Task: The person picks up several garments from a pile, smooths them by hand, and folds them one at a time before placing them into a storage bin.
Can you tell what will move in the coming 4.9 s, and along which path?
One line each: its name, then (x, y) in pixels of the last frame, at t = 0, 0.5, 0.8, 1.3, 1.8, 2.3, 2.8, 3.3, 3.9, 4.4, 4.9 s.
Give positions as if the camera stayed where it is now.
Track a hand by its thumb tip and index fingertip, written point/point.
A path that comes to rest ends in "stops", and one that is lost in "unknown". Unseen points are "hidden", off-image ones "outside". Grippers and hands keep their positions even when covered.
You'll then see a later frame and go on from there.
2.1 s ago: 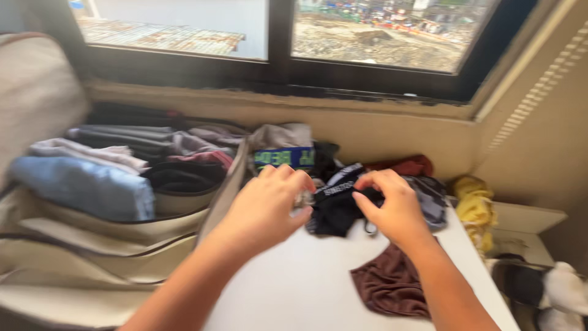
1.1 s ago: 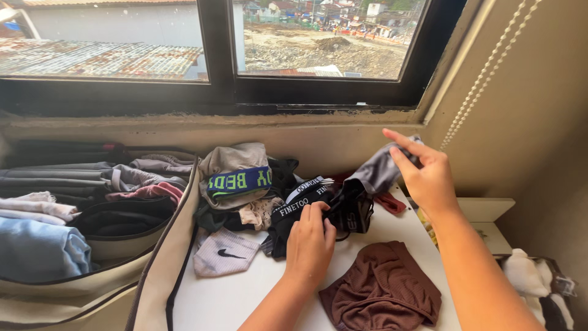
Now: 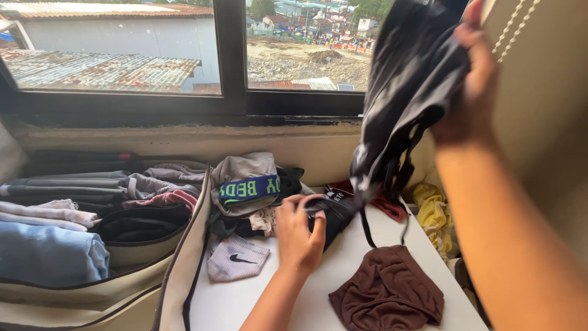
black and grey camo sports bra: (404, 101) (361, 161) (329, 210) (322, 283) (327, 230) (328, 240) (341, 245) (348, 240) (348, 226) (403, 273) (368, 257)
brown underwear: (388, 291) (388, 291) (388, 291) (392, 294) (383, 206) (420, 293) stops
black FINETOO underwear: (331, 211) (333, 203) (335, 197) stops
left hand: (321, 215)/(318, 200) (309, 202)/(323, 201) (256, 192)/(257, 175) (308, 272)/(301, 267) (310, 217)/(302, 209) (271, 214)/(272, 198) (338, 244)/(325, 193) (329, 199)/(323, 169) (256, 189)/(251, 188) (366, 265)/(361, 225) (271, 197)/(276, 213)
right hand: (468, 27)/outside (433, 87)/(420, 71) (416, 190)/(399, 176) (375, 272)/(363, 262) (356, 219)/(354, 203) (406, 224)/(394, 181) (370, 224)/(359, 197) (399, 223)/(377, 203) (432, 208)/(438, 200) (409, 217)/(406, 204) (434, 215)/(454, 236)

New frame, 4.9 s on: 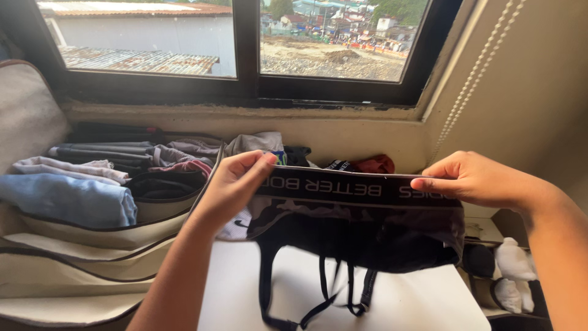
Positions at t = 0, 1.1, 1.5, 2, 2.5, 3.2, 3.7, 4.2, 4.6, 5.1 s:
black and grey camo sports bra: (354, 216) (316, 228) (314, 222) (317, 227) (324, 218) (313, 214) (315, 227) (336, 227) stops
left hand: (272, 159)/(276, 175) (256, 200)/(252, 185) (294, 272)/(294, 259) (260, 299)/(268, 291) (267, 189)/(272, 180) (285, 242)/(296, 227) (283, 221)/(276, 209) (309, 222)/(322, 211) (326, 232)/(329, 207) (329, 228)/(326, 225)
right hand: (415, 183)/(434, 204) (353, 203)/(357, 192) (350, 239)/(353, 230) (405, 309)/(383, 293) (372, 201)/(374, 199) (323, 261)/(315, 229) (333, 203)/(340, 218) (353, 200)/(349, 197) (370, 213)/(387, 201) (375, 212)/(380, 206)

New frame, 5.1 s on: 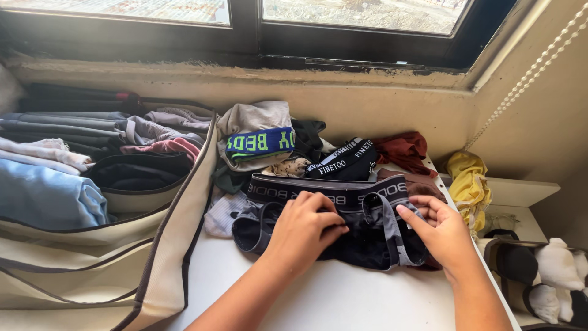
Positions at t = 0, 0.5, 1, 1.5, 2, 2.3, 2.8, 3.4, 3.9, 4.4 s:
black and grey camo sports bra: (354, 228) (344, 226) (289, 229) (344, 221) (358, 226) (348, 230) (310, 228) (291, 219) (333, 214) (342, 225)
left hand: (345, 235)/(341, 230) (329, 214)/(327, 204) (276, 175)/(297, 183) (290, 211)/(280, 184) (358, 253)/(357, 243) (344, 217)/(345, 208) (320, 203)/(322, 186) (262, 212)/(240, 211) (355, 214)/(341, 205) (333, 214)/(336, 197)
right hand: (401, 211)/(406, 202) (403, 208)/(401, 194) (297, 198)/(303, 174) (419, 199)/(413, 189) (401, 218)/(400, 198) (392, 217)/(392, 195) (316, 248)/(323, 200) (313, 236)/(313, 201) (375, 201)/(358, 191) (358, 207)/(362, 196)

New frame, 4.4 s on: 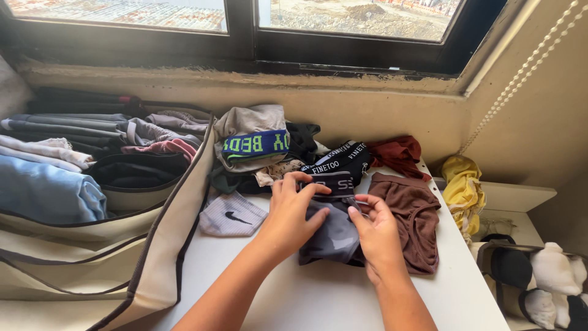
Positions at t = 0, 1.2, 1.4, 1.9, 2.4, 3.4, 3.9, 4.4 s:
black and grey camo sports bra: (333, 225) (315, 205) (314, 210) (310, 224) (311, 220) (306, 198) (290, 209) (177, 140)
left hand: (323, 214)/(326, 197) (298, 211)/(300, 185) (298, 207)/(302, 188) (283, 194)/(301, 195) (295, 202)/(295, 207) (286, 194)/(284, 187) (279, 185)/(269, 186) (112, 157)/(101, 141)
right hand: (349, 208)/(353, 197) (324, 211)/(317, 193) (324, 218)/(316, 199) (328, 227)/(314, 220) (334, 205)/(319, 203) (314, 214)/(323, 183) (314, 220)/(314, 199) (182, 164)/(176, 122)

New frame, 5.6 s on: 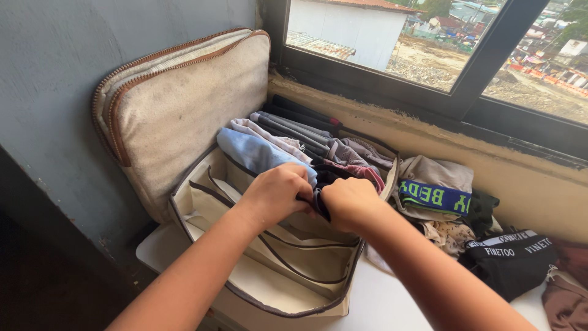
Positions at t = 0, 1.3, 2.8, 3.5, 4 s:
black and grey camo sports bra: (318, 200) (334, 216) (334, 216) (334, 216) hidden
black FINETOO underwear: (510, 262) (512, 267) (540, 297) (562, 296) (562, 296)
beige patterned underwear: (448, 235) (450, 236) (459, 212) (507, 259) (506, 267)
grey boxers with blue and green waistband: (434, 188) (434, 188) (434, 167) (452, 193) (452, 193)
left hand: (311, 215)/(312, 204) (466, 286)/(462, 264) (447, 191)/(437, 186) (475, 236)/(471, 224) outside
right hand: (341, 216)/(339, 209) (494, 288)/(505, 272) (571, 295)/outside (483, 294)/(486, 284) outside

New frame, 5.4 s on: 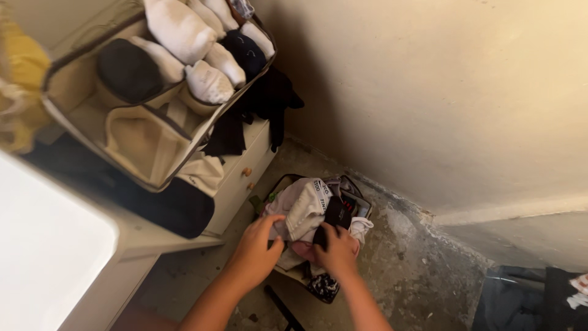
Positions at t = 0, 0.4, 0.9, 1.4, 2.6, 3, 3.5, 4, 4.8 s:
white and black underwear bunch: (317, 213) (315, 218) (294, 266) (283, 278) (289, 304) (288, 292) (279, 294) (277, 300) (267, 273)
pink underwear bunch: (289, 207) (289, 207) (289, 207) (314, 230) (302, 254) (268, 242) (240, 247) (227, 256) (219, 240)
grey underwear: hidden hidden (322, 197) (322, 197) (322, 197) (308, 205) (274, 225) (261, 230) (241, 196)
left hand: (282, 238)/(282, 216) (268, 256)/(270, 239) (304, 289)/(299, 250) (288, 293)/(287, 266) (283, 294)/(287, 281) (279, 307)/(282, 275) (275, 298)/(275, 263) (264, 310)/(272, 277) (261, 284)/(259, 248)
right hand: (318, 248)/(324, 225) (311, 241)/(317, 230) (311, 284)/(305, 273) (295, 257)/(301, 233) (303, 235)/(304, 227) (315, 243)/(318, 226) (290, 264)/(287, 270) (300, 265)/(306, 252) (308, 250)/(313, 217)

